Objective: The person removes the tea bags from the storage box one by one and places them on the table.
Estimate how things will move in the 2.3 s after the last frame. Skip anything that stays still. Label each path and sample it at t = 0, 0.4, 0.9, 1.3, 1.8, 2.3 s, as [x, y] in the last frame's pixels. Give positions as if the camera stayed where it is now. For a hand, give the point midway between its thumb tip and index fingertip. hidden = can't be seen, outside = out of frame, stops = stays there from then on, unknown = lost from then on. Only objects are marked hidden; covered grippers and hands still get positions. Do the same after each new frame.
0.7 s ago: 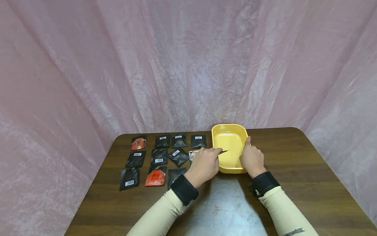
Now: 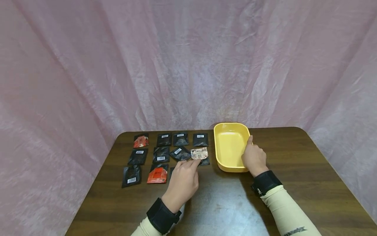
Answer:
black tea bag packet: [201, 161] [200, 163] [204, 172] [204, 177] stops
left hand: [197, 164] [196, 166] [199, 175] [201, 182] [202, 184] [207, 183]

